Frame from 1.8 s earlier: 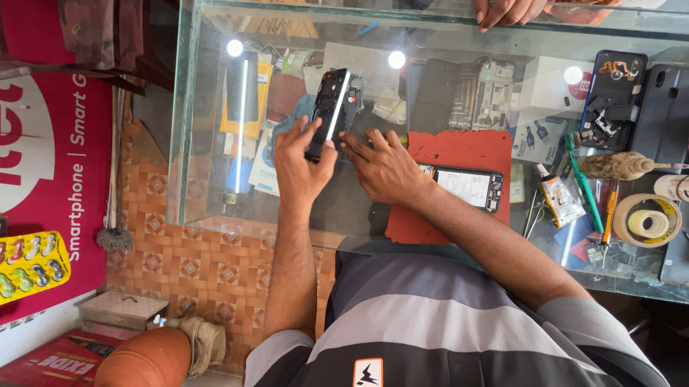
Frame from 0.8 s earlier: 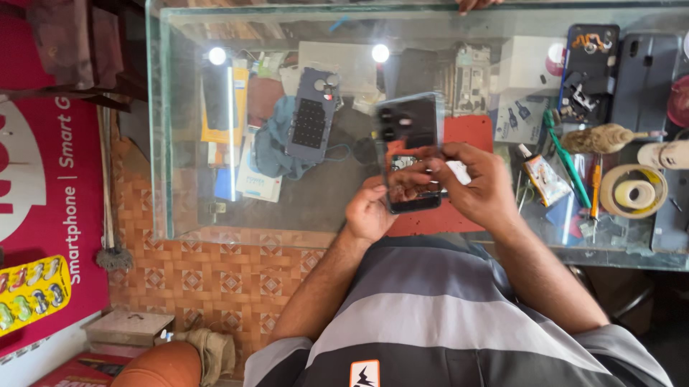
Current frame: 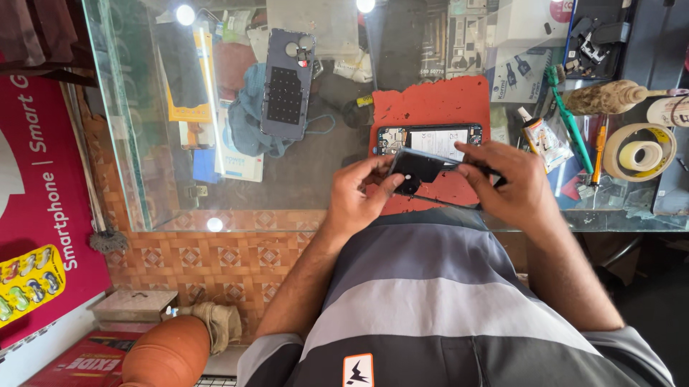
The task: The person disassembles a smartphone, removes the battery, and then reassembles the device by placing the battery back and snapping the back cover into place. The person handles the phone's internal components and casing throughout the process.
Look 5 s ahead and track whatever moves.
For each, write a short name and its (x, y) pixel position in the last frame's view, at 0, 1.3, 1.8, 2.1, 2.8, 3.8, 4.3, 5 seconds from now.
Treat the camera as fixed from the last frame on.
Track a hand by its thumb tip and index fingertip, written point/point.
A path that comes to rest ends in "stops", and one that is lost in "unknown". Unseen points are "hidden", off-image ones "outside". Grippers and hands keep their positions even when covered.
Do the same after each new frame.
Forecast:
light blue phone midframe: (439, 181) (298, 216) (301, 204) (298, 204) (355, 224) (430, 204) (427, 197) (425, 197)
dark blue phone back cover: (287, 85) (287, 85) (277, 84) (286, 96) (314, 145) stops
left hand: (399, 178)/(397, 158) (263, 189)/(269, 175) (261, 179)/(268, 168) (259, 180)/(267, 170) (301, 198)/(300, 188) (381, 206)/(386, 201) (377, 202)/(383, 197) (378, 201)/(384, 194)
right hand: (464, 169)/(460, 149) (409, 181)/(423, 180) (304, 119)/(300, 109) (310, 154)/(294, 129) (373, 180)/(362, 173) (420, 189)/(420, 183) (418, 173)/(409, 166) (416, 176)/(407, 162)

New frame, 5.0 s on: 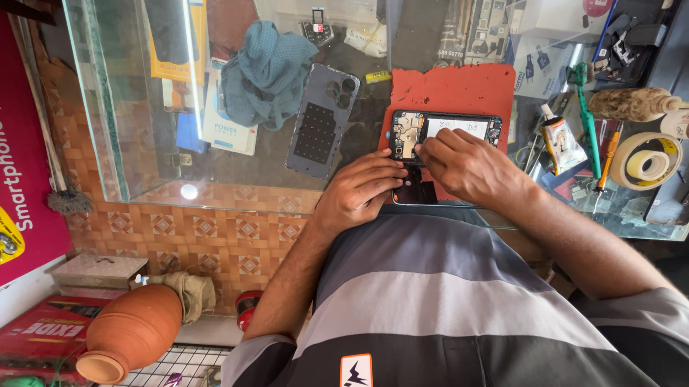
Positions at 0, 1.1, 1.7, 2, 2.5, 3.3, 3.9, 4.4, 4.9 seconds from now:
light blue phone midframe: (441, 189) (453, 145) stops
left hand: (389, 190)/(398, 183) (400, 159)/(391, 124) (411, 176)/(411, 115) (408, 171)/(411, 118) (409, 171)/(409, 124) (413, 178)/(409, 121) (418, 171)/(410, 120) (404, 173)/(410, 121) (423, 151)/(422, 121)
right hand: (433, 166)/(424, 149) (501, 176)/(517, 127) (483, 175)/(502, 116) (485, 177)/(504, 117) (492, 177)/(509, 118) (488, 175)/(506, 117) (491, 173)/(503, 119) (479, 182)/(513, 115) (493, 152)/(489, 132)

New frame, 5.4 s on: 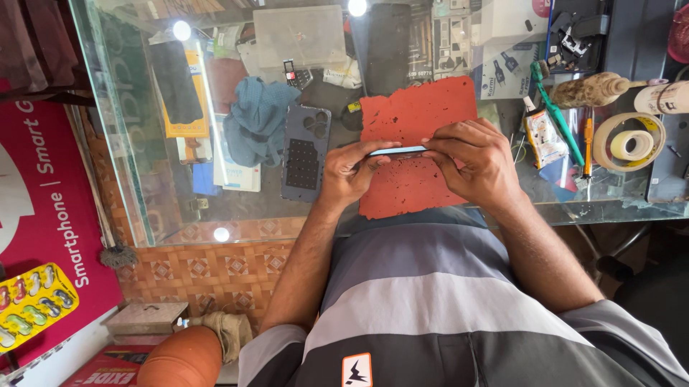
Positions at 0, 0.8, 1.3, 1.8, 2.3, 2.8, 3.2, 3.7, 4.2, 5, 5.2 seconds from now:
light blue phone midframe: (403, 151) (397, 157) (411, 172) (409, 172) (413, 175) (420, 171) (437, 167) (415, 154) (422, 147) stops
smartphone body with white battery: (403, 153) (398, 157) (411, 168) (409, 170) (413, 173) (420, 168) (436, 173) (415, 156) (422, 151) (426, 150) (425, 147)
left hand: (389, 158)/(391, 144) (392, 158)/(396, 147) (388, 175)/(391, 167) (386, 181)/(395, 174) (388, 187)/(398, 177) (394, 174)/(400, 162) (418, 193)/(400, 133) (400, 158)/(401, 145) (410, 143)/(415, 137) (409, 153)/(412, 139) (410, 141)/(413, 129)
right hand: (430, 153)/(427, 143) (415, 162)/(416, 154) (413, 186)/(418, 165) (410, 200)/(424, 180) (415, 200)/(427, 180) (441, 179)/(452, 156) (447, 170)/(458, 161) (456, 136)/(455, 113) (452, 127)/(452, 124) (441, 145)/(445, 133) (443, 132)/(446, 123)

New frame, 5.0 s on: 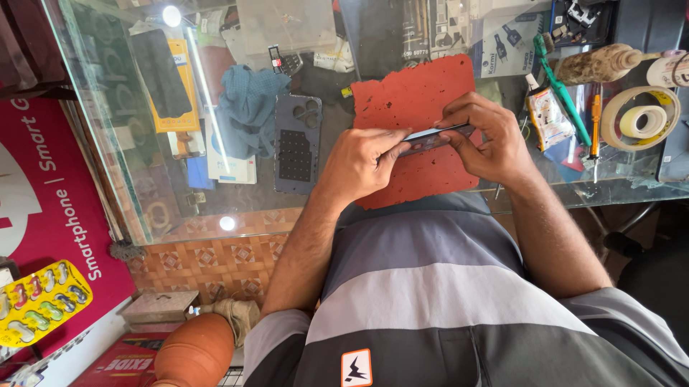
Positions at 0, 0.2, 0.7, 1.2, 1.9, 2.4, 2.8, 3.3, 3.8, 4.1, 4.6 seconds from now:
light blue phone midframe: (424, 137) (423, 135) (432, 138) (427, 130) (415, 146) (412, 153) (407, 154) (412, 158) (409, 160) (409, 159) (421, 157)
smartphone body with white battery: (424, 141) (423, 137) (432, 140) (427, 136) (415, 147) (412, 154) (407, 154) (412, 158) (409, 160) (409, 159) (421, 157)
left hand: (405, 145)/(408, 131) (406, 132)/(409, 119) (381, 128)/(394, 119) (385, 135)/(393, 121) (375, 160)/(409, 136) (394, 156)/(401, 144) (388, 157)/(403, 147) (401, 166)/(401, 151) (395, 160)/(403, 154) (405, 159)/(409, 147) (402, 187)/(400, 183)
right hand: (440, 135)/(444, 123) (442, 121)/(444, 112) (458, 104)/(456, 102) (460, 119)/(468, 113) (432, 151)/(430, 143) (422, 159)/(426, 144) (420, 154)/(424, 152) (428, 173)/(431, 147) (417, 155)/(428, 156) (422, 156)/(432, 157) (423, 207)/(442, 180)

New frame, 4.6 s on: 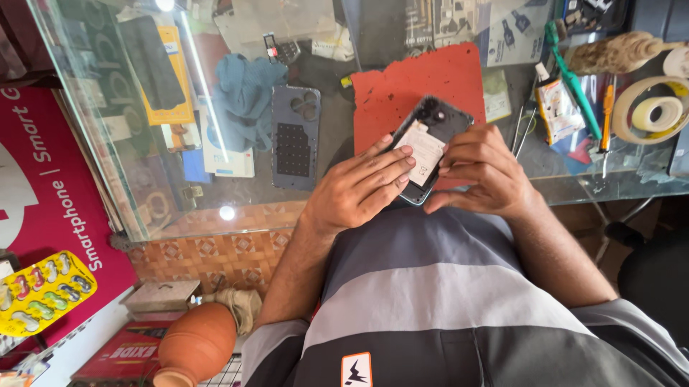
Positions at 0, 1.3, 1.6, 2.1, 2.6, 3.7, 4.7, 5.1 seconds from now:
light blue phone midframe: (424, 149) (424, 155) (426, 152) (426, 170) (422, 155) (404, 146) (493, 162) (515, 181)
smartphone body with white battery: (424, 149) (424, 155) (426, 150) (426, 160) (422, 154) (404, 146) (490, 157) (507, 178)
left hand: (404, 181)/(402, 177) (411, 193)/(412, 183) (409, 174)/(415, 166) (414, 174)/(421, 166) (407, 162)/(395, 147) (400, 147)/(398, 139) (423, 203)/(423, 183) (494, 297)/(485, 236)
right hand: (426, 201)/(446, 173) (439, 184)/(431, 187) (427, 191)/(432, 167) (446, 180)/(442, 167) (428, 163)/(443, 140) (422, 151)/(417, 147) (537, 146)/(532, 108) (541, 138)/(521, 111)

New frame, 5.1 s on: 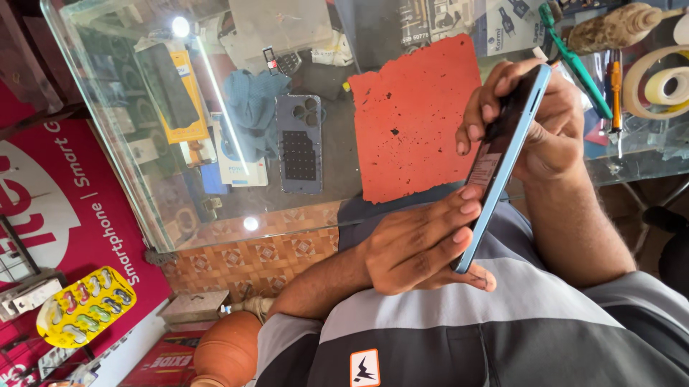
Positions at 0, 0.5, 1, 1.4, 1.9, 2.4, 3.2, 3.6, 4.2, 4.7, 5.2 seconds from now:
light blue phone midframe: (503, 169) (498, 176) (497, 176) (491, 167) (478, 159) (463, 137) (432, 207) (428, 214) (421, 194) (441, 168) (419, 130)
smartphone body with white battery: (494, 167) (489, 174) (489, 173) (484, 165) (473, 153) (464, 141) (438, 195) (436, 199) (423, 187) (439, 164) (419, 130)
left hand: (493, 288)/(470, 226) (493, 302)/(470, 240) (483, 281)/(465, 241) (463, 254)/(449, 224) (406, 206)/(408, 185) (423, 200)/(412, 161) (392, 215)/(422, 197) (408, 224)/(429, 205) (402, 191)/(421, 175) (414, 169)/(423, 139) (433, 154)/(436, 120)
right hand: (527, 123)/(505, 98) (525, 126)/(495, 101) (526, 123)/(505, 96) (522, 123)/(505, 98) (523, 137)/(524, 108) (514, 113)/(518, 95) (436, 226)/(453, 198) (432, 229)/(445, 212) (449, 214)/(447, 184) (464, 148)/(473, 148) (447, 165)/(449, 97)

